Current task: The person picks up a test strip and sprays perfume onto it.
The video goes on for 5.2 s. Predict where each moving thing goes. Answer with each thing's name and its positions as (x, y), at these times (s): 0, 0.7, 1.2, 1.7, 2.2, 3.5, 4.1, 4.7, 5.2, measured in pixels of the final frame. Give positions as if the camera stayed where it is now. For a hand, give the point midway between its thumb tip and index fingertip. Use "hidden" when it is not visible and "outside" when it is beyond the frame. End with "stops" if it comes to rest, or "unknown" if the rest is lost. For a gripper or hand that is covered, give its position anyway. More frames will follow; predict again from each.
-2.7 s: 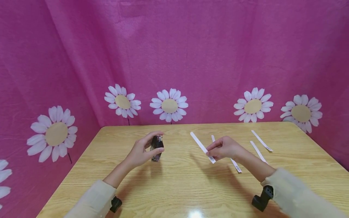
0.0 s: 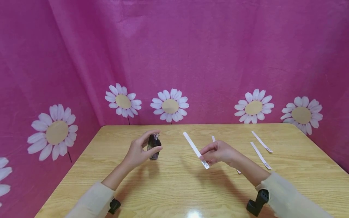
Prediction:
white paper test strip: (196, 150) (221, 144) (231, 142) (234, 143) stops
white paper test strip: (239, 172) (239, 172) (239, 172) (239, 172) (239, 172) (239, 172) (231, 159) (229, 152) (225, 150)
right hand: (201, 156) (225, 150) (234, 147) (239, 146) (243, 149) (235, 163) (236, 163) (230, 156) (225, 154)

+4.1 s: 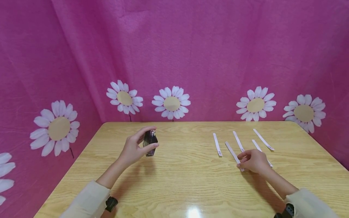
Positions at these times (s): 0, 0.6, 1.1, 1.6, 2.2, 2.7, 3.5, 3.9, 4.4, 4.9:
dark glass perfume bottle: (151, 143) (152, 143) (153, 143) (153, 142) (154, 142) (155, 141) (159, 141) stops
white paper test strip: (234, 156) (231, 148) (227, 146) (220, 142) (215, 140) (211, 139) (205, 139) (203, 140) (201, 140) (200, 141)
left hand: (160, 135) (161, 135) (162, 135) (162, 134) (163, 133) (165, 133) (169, 132) stops
right hand: (237, 160) (231, 154) (227, 151) (221, 149) (217, 147) (213, 145) (209, 145) (207, 145) stops

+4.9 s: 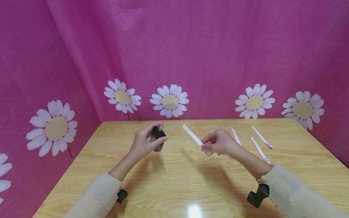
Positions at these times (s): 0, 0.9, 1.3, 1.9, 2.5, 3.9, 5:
dark glass perfume bottle: (158, 139) (150, 138) (149, 138) (145, 138) (144, 138) (144, 138) (147, 138)
white paper test strip: (197, 140) (215, 142) (226, 144) (233, 150) (233, 151) hidden (241, 164)
left hand: (168, 130) (160, 130) (158, 130) (155, 129) (154, 129) (153, 129) (156, 129)
right hand: (203, 144) (218, 149) (228, 151) (234, 155) (237, 154) (217, 147) (217, 147)

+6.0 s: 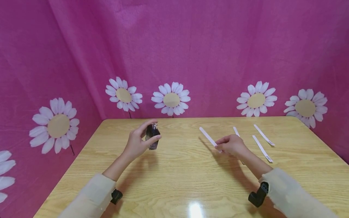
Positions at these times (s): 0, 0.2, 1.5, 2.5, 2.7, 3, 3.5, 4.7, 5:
white paper test strip: (210, 139) (207, 138) (194, 134) (191, 137) (191, 137) (196, 139) (212, 140) (216, 133) (216, 135)
right hand: (215, 145) (213, 144) (202, 140) (199, 143) (199, 143) (203, 145) (217, 146) (219, 138) (219, 139)

